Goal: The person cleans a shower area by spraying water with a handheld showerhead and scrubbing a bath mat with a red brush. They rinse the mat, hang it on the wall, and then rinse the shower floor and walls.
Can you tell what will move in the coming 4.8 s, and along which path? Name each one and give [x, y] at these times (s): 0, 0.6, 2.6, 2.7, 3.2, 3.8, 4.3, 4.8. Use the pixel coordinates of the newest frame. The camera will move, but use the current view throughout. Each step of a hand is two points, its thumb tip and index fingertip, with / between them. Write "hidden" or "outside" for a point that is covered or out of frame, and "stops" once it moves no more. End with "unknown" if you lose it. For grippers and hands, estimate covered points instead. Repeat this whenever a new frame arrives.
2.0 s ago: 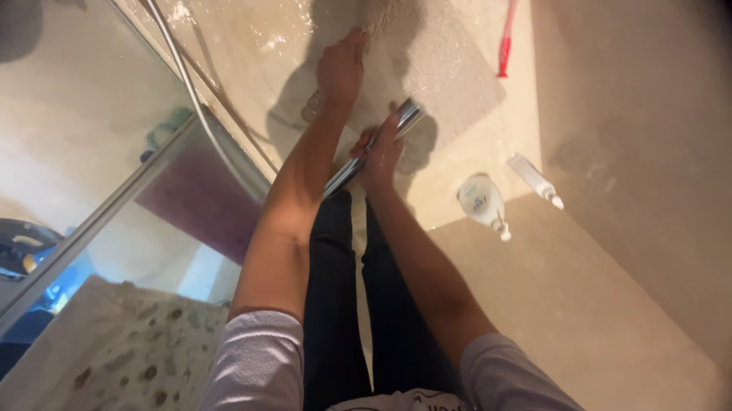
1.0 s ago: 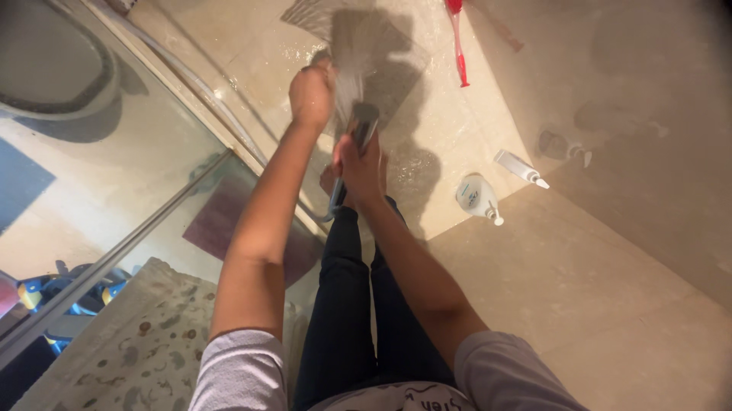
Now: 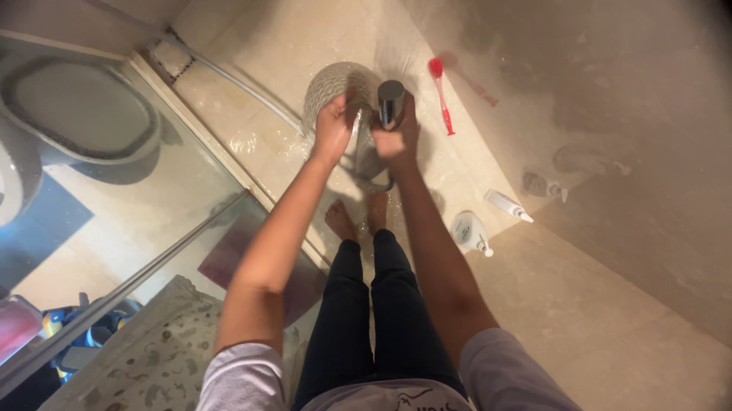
beige rubber bath mat: [349, 108] [376, 85] [310, 42] [309, 40] [326, 69] [319, 84] [292, 67] [270, 46]
chrome handheld showerhead: [389, 111] [446, 56] [387, 137] [404, 138] [458, 138] [408, 152] [382, 141] [391, 146]
left hand: [357, 103]/[361, 93] [361, 61]/[362, 60] outside outside [314, 22]/[334, 22] [280, 46]/[286, 36] [253, 19]/[255, 24] [248, 13]/[238, 4]
right hand: [373, 116]/[395, 87] [419, 69]/[437, 14] [376, 145]/[394, 103] [393, 141]/[414, 112] [466, 140]/[462, 104] [393, 163]/[413, 112] [368, 153]/[383, 106] [379, 155]/[392, 115]

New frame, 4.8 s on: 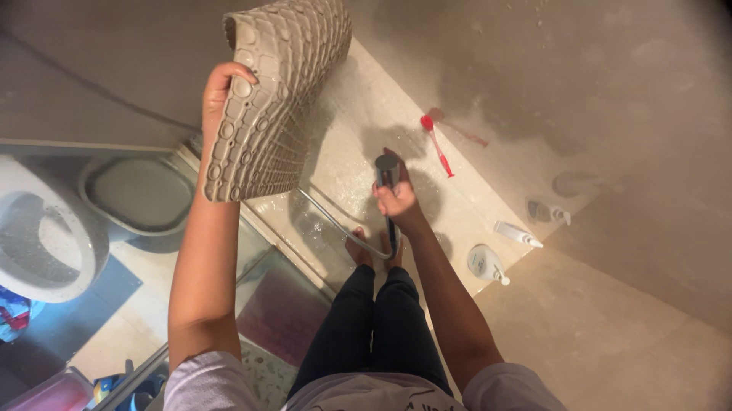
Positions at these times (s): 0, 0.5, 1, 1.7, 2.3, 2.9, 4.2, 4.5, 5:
beige rubber bath mat: [272, 103] [226, 107] [221, 74] [280, 9] [469, 28] [573, 65] [557, 19] [542, 13] [549, 23]
chrome handheld showerhead: [388, 179] [383, 171] [380, 180] [414, 174] [419, 187] [408, 192] [391, 185] [399, 186] [411, 189]
left hand: [255, 82]/[248, 76] [177, 3]/outside outside outside outside [647, 29]/[662, 27] [645, 71]/outside [650, 62]/outside [582, 91]/[514, 14]
right hand: [377, 188]/[387, 153] [371, 187]/[378, 133] [375, 196]/[370, 143] [402, 172]/[418, 151] [407, 182]/[418, 170] [391, 191]/[405, 169] [375, 179]/[389, 157] [378, 179]/[392, 158] [389, 189]/[404, 168]

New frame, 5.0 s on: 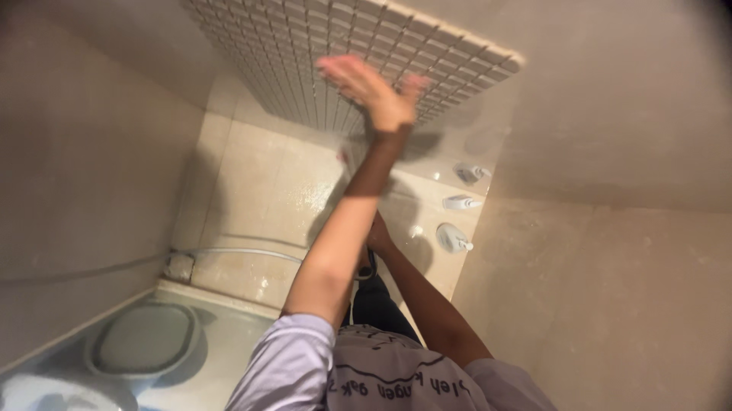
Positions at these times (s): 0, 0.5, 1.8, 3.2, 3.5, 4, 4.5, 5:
beige rubber bath mat: [341, 57] [396, 73] stops
chrome handheld showerhead: [370, 213] [382, 210] [326, 153] [439, 179] [443, 179] [452, 196] [451, 212] [436, 220]
left hand: [421, 77]/[336, 54] [330, 106]/[327, 100] [335, 200]/[334, 203] [376, 288]/[375, 285] [373, 326]/[374, 328] [403, 332]/[395, 332] [437, 324]/[431, 327] [422, 311]/[421, 318]
right hand: [351, 223]/[356, 199] [370, 215]/[376, 195] [331, 124]/[315, 131] [453, 158]/[440, 164] [455, 158]/[443, 163] [461, 172]/[452, 180] [463, 187]/[449, 198] [445, 196]/[437, 211]

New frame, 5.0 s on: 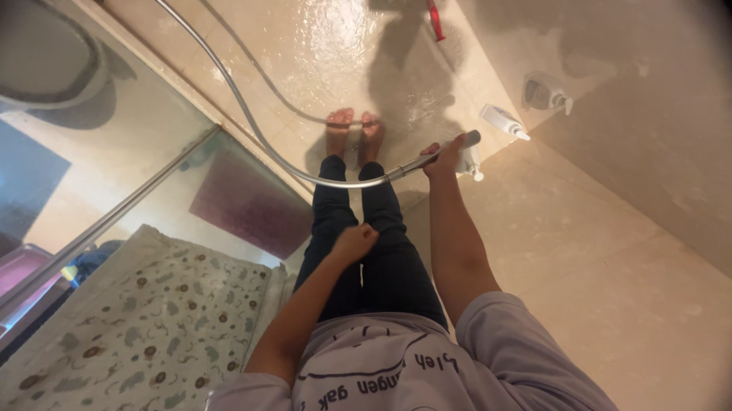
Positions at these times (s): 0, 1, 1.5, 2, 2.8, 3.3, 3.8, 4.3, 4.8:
chrome handheld showerhead: [440, 153] [425, 150] [430, 149] [444, 138] [422, 31] [398, 72] [391, 153] [405, 158] [398, 179]
left hand: [375, 230]/[369, 234] [300, 233]/[306, 232] [297, 237]/[303, 236] [301, 232]/[308, 232] [308, 231]/[315, 230] [355, 231]/[361, 227] [411, 265]/[417, 260] [429, 273]/[434, 267] [419, 257]/[425, 251]
right hand: [467, 135]/[448, 144] [445, 128]/[429, 138] [448, 126]/[431, 135] [470, 121]/[448, 117] [447, 9]/outside [388, 85]/[389, 56] [385, 171]/[376, 152] [401, 178]/[392, 158] [397, 201]/[383, 178]

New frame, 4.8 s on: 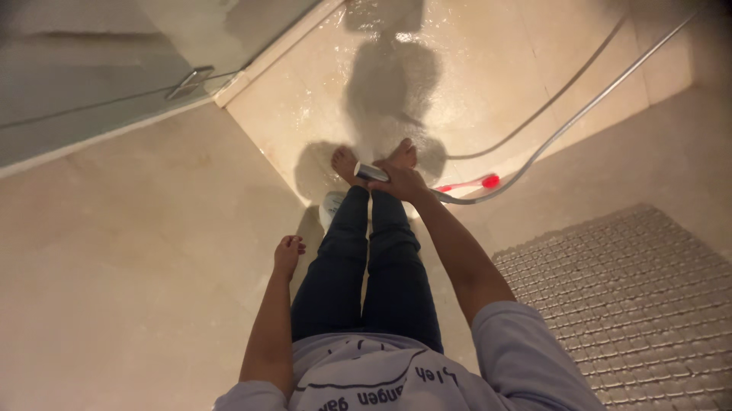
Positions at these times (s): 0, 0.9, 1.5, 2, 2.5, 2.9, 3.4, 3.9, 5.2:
chrome handheld showerhead: [387, 179] [314, 157] [379, 115] [381, 121] [351, 195] [366, 195] [420, 190] [416, 192] [399, 137]
left hand: [297, 233]/[303, 235] [319, 231]/[323, 232] [331, 217]/[334, 218] [328, 224]/[331, 226] [330, 223]/[333, 225] [335, 226]/[338, 227] [326, 236]/[329, 237] [320, 245]/[325, 245] [287, 258]/[291, 257]
right hand: [369, 186]/[375, 164] [298, 170]/[302, 135] [362, 121]/[374, 85] [368, 131]/[361, 114] [328, 207]/[340, 192] [348, 204]/[349, 174] [401, 195]/[407, 173] [400, 201]/[407, 175] [377, 139]/[396, 106]

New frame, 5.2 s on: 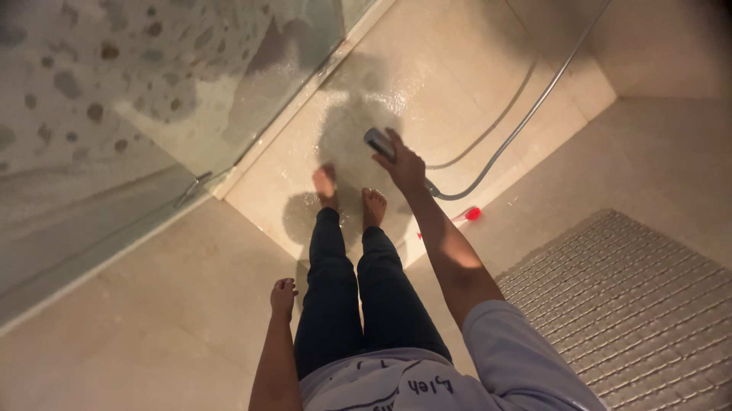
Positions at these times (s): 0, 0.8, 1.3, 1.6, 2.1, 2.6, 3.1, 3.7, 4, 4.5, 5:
chrome handheld showerhead: [392, 154] [407, 234] [422, 238] [432, 245] [405, 227] [421, 242] [424, 258] [426, 207] [453, 205] [424, 251] [423, 247]
left hand: [290, 272]/[294, 272] [294, 265]/[297, 267] [304, 263]/[304, 264] [297, 262]/[298, 263] [296, 266]/[297, 266] [297, 264]/[299, 264] [314, 256]/[314, 257] [341, 218]/[340, 220] [333, 177]/[330, 179] [325, 154]/[321, 156] [330, 144]/[327, 148]
right hand: [372, 157]/[388, 127] [390, 233]/[399, 209] [405, 234]/[415, 214] [414, 243]/[422, 223] [389, 230]/[395, 209] [404, 242]/[411, 225] [407, 253]/[418, 237] [416, 207]/[434, 193] [455, 195]/[451, 199] [452, 269]/[433, 251] [453, 266]/[435, 246]

